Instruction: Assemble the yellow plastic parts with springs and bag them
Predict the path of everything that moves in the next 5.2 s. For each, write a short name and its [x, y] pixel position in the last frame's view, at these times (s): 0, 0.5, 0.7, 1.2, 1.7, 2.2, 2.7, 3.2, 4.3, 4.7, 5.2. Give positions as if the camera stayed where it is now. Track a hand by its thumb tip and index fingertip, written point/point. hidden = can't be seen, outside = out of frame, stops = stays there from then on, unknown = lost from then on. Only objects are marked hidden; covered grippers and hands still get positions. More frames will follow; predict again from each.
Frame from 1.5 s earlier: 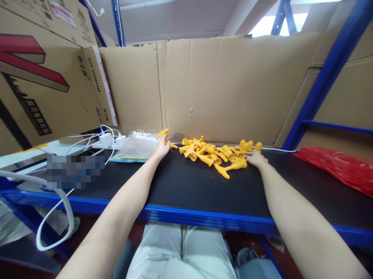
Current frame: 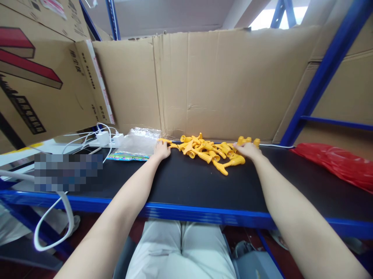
yellow branched part with spring: [231, 145] [232, 131] [232, 125] [186, 132] [186, 136] [186, 136] [188, 140] [188, 137] [179, 134] [168, 132] [168, 137]
yellow cone base: hidden hidden [241, 135] [200, 137] [200, 141] [199, 141] [198, 141] [199, 142] [240, 127] [255, 146] [251, 145]
left hand: [170, 147]/[168, 144] [167, 145]/[161, 140] [165, 143]/[160, 138] [191, 142]/[191, 129] [188, 143]/[189, 138] [187, 144]/[188, 138] [190, 146]/[189, 145] [189, 145]/[190, 139] [176, 140]/[178, 138] [172, 138]/[171, 135] [168, 139]/[169, 136]

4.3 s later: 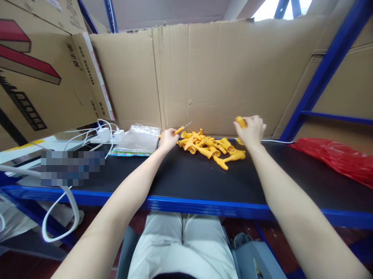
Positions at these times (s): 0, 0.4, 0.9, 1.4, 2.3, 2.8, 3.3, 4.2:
yellow branched part with spring: [180, 130] [169, 128] [168, 133] [167, 137] [166, 136] [166, 136] [166, 136] hidden
yellow cone base: [241, 122] [255, 141] [252, 140] stops
yellow branched part with spring: hidden hidden hidden hidden hidden [237, 135] [193, 131] [184, 128]
yellow cone base: hidden [226, 143] [226, 143] [226, 143] [226, 143] [230, 122] [215, 123] [203, 129]
left hand: [176, 136]/[178, 134] [172, 134]/[172, 131] [169, 135]/[170, 132] [172, 148]/[172, 139] [175, 145]/[172, 141] [178, 133]/[179, 127] [199, 139]/[200, 128] [185, 135]/[187, 129]
right hand: [235, 124]/[240, 122] [251, 145]/[254, 145] [249, 149]/[248, 147] [248, 149]/[248, 147] [229, 145]/[230, 148] [233, 131]/[234, 130] [202, 130]/[204, 126] [207, 133]/[205, 127]

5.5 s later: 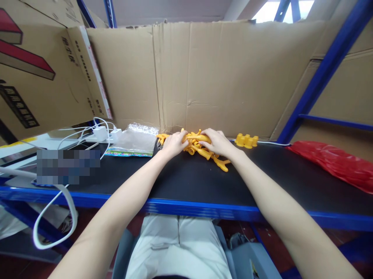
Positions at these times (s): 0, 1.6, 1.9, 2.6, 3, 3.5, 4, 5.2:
yellow branched part with spring: [186, 134] [168, 130] [169, 130] [169, 133] [168, 137] [168, 137] [168, 137] hidden
yellow cone base: [203, 138] [260, 146] [257, 145] stops
yellow branched part with spring: hidden hidden hidden hidden hidden hidden [218, 139] [186, 135]
yellow cone base: hidden hidden hidden hidden hidden [207, 144] [211, 133] [200, 138]
left hand: [187, 141]/[188, 135] [171, 133]/[171, 132] [170, 132]/[170, 133] [173, 139]/[173, 134] [172, 147]/[174, 141] [172, 148]/[176, 142] [171, 148]/[174, 143] [189, 141]/[187, 133]
right hand: [200, 142]/[200, 137] [257, 148]/[259, 147] [256, 149]/[259, 147] [249, 152]/[251, 149] [239, 138]/[237, 139] [205, 148]/[204, 143] [212, 139]/[212, 136] [200, 140]/[198, 138]

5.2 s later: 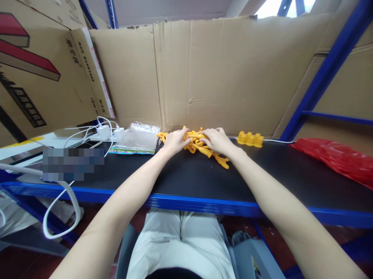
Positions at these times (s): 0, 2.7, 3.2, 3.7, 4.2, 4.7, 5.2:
yellow branched part with spring: [188, 133] [174, 127] [173, 127] [169, 128] [167, 135] [167, 135] hidden
yellow cone base: [201, 136] [240, 143] [241, 141] [241, 140] [242, 141] stops
yellow cone base: hidden hidden hidden hidden [206, 152] [204, 150] [205, 140]
left hand: [190, 138]/[189, 131] [175, 136]/[179, 133] [176, 135]/[178, 132] [173, 132]/[176, 131] [179, 141]/[174, 135] [178, 142]/[179, 135] [178, 138]/[176, 133]
right hand: [201, 138]/[200, 135] [242, 143]/[238, 140] [244, 142]/[239, 139] [247, 141]/[242, 137] [229, 133]/[222, 134] [200, 154]/[205, 153] [202, 144]/[203, 140]

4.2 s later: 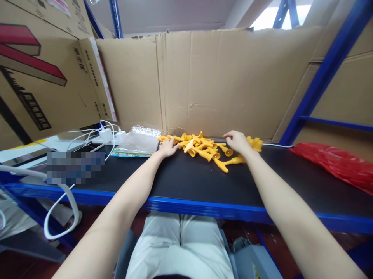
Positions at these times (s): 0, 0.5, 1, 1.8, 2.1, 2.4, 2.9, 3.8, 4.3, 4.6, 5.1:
yellow branched part with spring: hidden hidden [191, 139] [189, 137] [190, 139] [189, 139] [187, 138] [167, 132] [171, 131] [169, 138] [169, 138]
yellow cone base: [206, 156] [204, 153] [205, 144] [203, 139] [202, 140] [201, 140] [214, 135] [257, 144] hidden hidden hidden
left hand: [179, 145]/[175, 139] [178, 145]/[179, 139] [178, 142]/[177, 137] [190, 143]/[191, 138] [189, 144]/[190, 139] [189, 144]/[189, 139] [186, 144]/[185, 138] [170, 137]/[171, 134] [175, 142]/[173, 133] [171, 148]/[175, 139] [174, 144]/[175, 140]
right hand: [228, 137]/[222, 138] [200, 157]/[204, 157] [202, 147]/[203, 144] [204, 141]/[202, 140] [203, 143]/[202, 141] [201, 143]/[200, 139] [216, 136]/[212, 133] [255, 148]/[258, 147] [248, 134]/[248, 135] [225, 146]/[227, 146] [227, 150]/[230, 148]

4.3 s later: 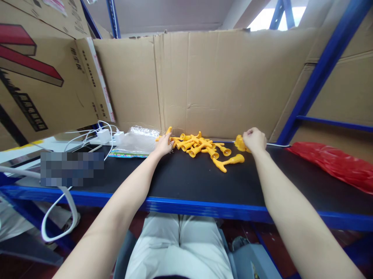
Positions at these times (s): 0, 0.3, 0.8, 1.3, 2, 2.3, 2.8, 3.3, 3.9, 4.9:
yellow branched part with spring: [218, 145] [218, 145] [218, 145] [201, 128] [186, 135] [188, 138] [187, 140] [188, 139] [175, 129] [164, 134]
yellow cone base: [226, 151] [226, 151] [227, 148] [216, 133] [199, 139] [199, 138] [198, 138] [198, 138] [258, 121] [263, 147]
left hand: [173, 142]/[172, 133] [170, 149]/[174, 139] [173, 144]/[174, 140] [186, 137]/[187, 125] [186, 142]/[189, 135] [189, 143]/[190, 140] [190, 144]/[188, 144] [189, 144]/[189, 141] [179, 134]/[181, 137] [172, 141]/[169, 132]
right hand: [246, 134]/[245, 135] [223, 145]/[226, 146] [225, 150]/[228, 148] [215, 136]/[215, 132] [199, 142]/[200, 140] [202, 139]/[201, 139] [204, 139]/[200, 138] [204, 138]/[202, 139] [251, 122]/[257, 120] [265, 142]/[262, 139]

